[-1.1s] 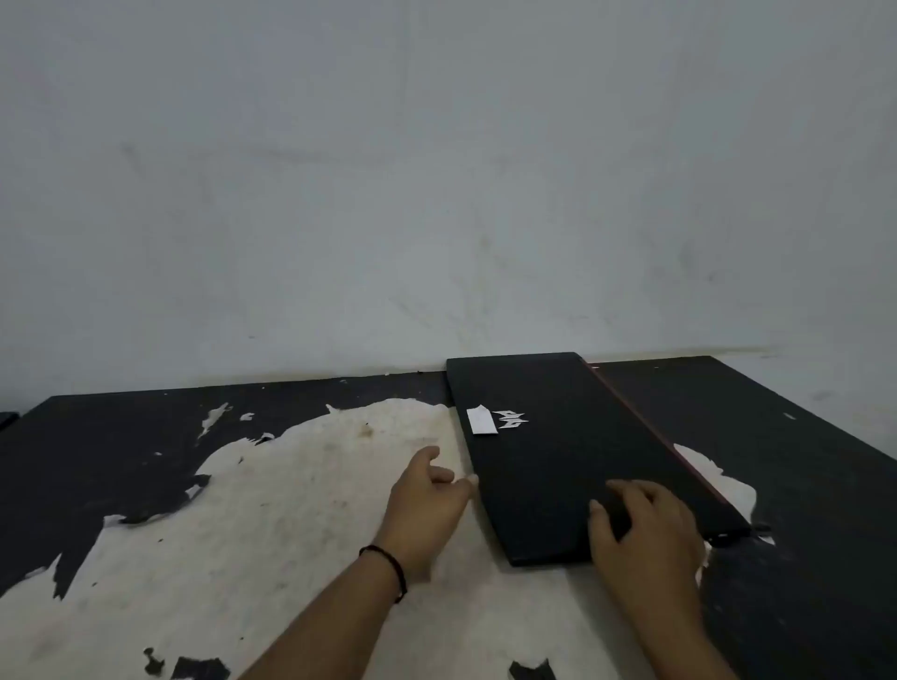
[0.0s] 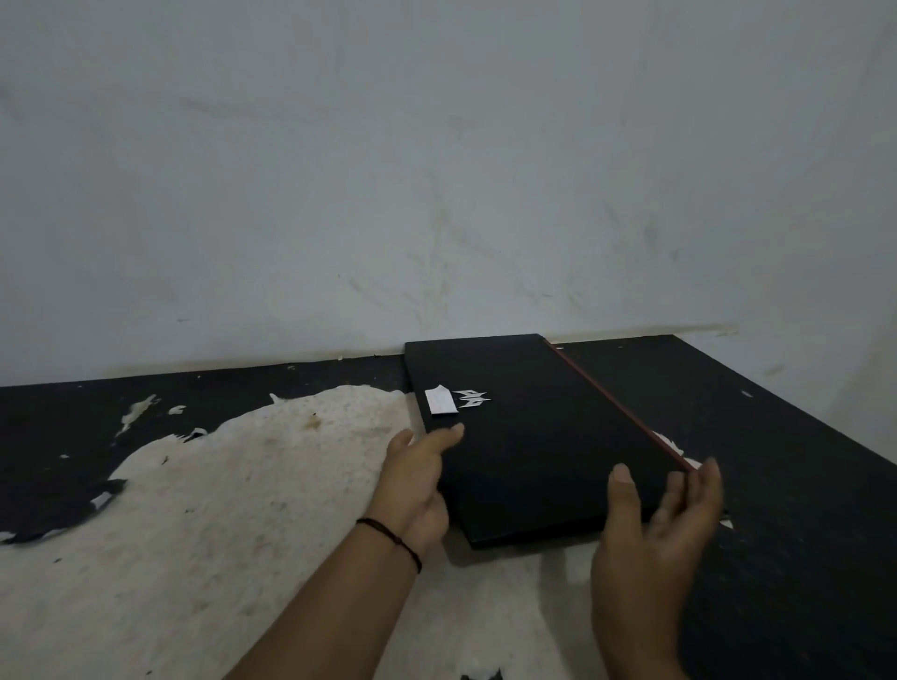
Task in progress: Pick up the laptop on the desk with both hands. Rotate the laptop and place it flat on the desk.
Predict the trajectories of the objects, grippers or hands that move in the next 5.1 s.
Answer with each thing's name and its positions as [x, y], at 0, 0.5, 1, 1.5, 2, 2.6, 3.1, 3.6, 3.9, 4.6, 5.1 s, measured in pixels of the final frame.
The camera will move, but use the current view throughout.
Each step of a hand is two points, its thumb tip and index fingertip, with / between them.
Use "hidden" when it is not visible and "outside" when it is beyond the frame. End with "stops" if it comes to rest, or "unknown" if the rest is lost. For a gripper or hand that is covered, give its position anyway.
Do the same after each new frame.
black laptop with white sticker and red stripe: [533, 423] [536, 428] [541, 441] [547, 439] [521, 426] [519, 414] [500, 404] [491, 413] stops
left hand: [467, 431]/[451, 422] [473, 473]/[477, 463] [487, 486]/[493, 473] [458, 445]/[466, 434] [462, 460]/[463, 436] [382, 432]/[381, 420] [343, 442]/[350, 437] [348, 461]/[355, 476] [366, 459]/[360, 497] [349, 413]/[336, 453] [382, 404]/[361, 448]
right hand: [621, 467]/[711, 448] [672, 494]/[713, 493] [546, 511]/[582, 491] [578, 521]/[613, 481] [631, 490]/[611, 459] [664, 446]/[645, 443] [657, 431]/[660, 416] [633, 422]/[634, 419] [632, 405]/[634, 417] [631, 399]/[643, 421] [616, 394]/[639, 440]

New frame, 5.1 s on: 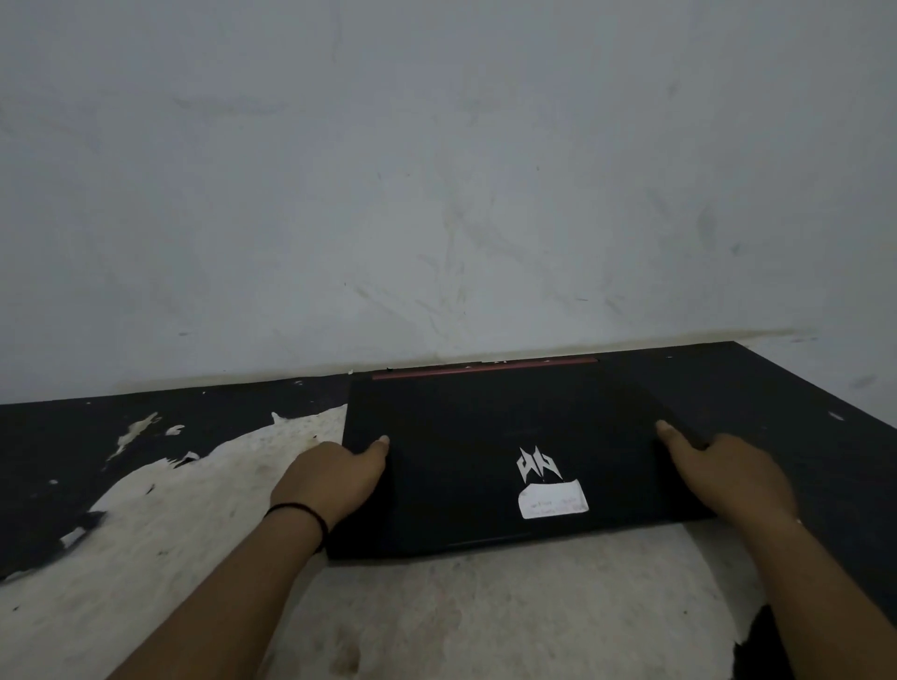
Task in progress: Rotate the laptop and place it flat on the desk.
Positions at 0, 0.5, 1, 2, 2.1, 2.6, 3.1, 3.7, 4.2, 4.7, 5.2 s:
black laptop with white sticker and red stripe: [513, 446] [496, 448] [486, 464] [248, 676] outside outside outside outside outside outside outside
left hand: [383, 429]/[360, 480] [366, 445]/[349, 464] [350, 475]/[339, 487] outside outside outside outside outside outside outside outside
right hand: [665, 420]/[696, 477] [645, 424]/[692, 486] [651, 473]/[692, 515] [584, 672]/outside outside outside outside outside outside outside outside

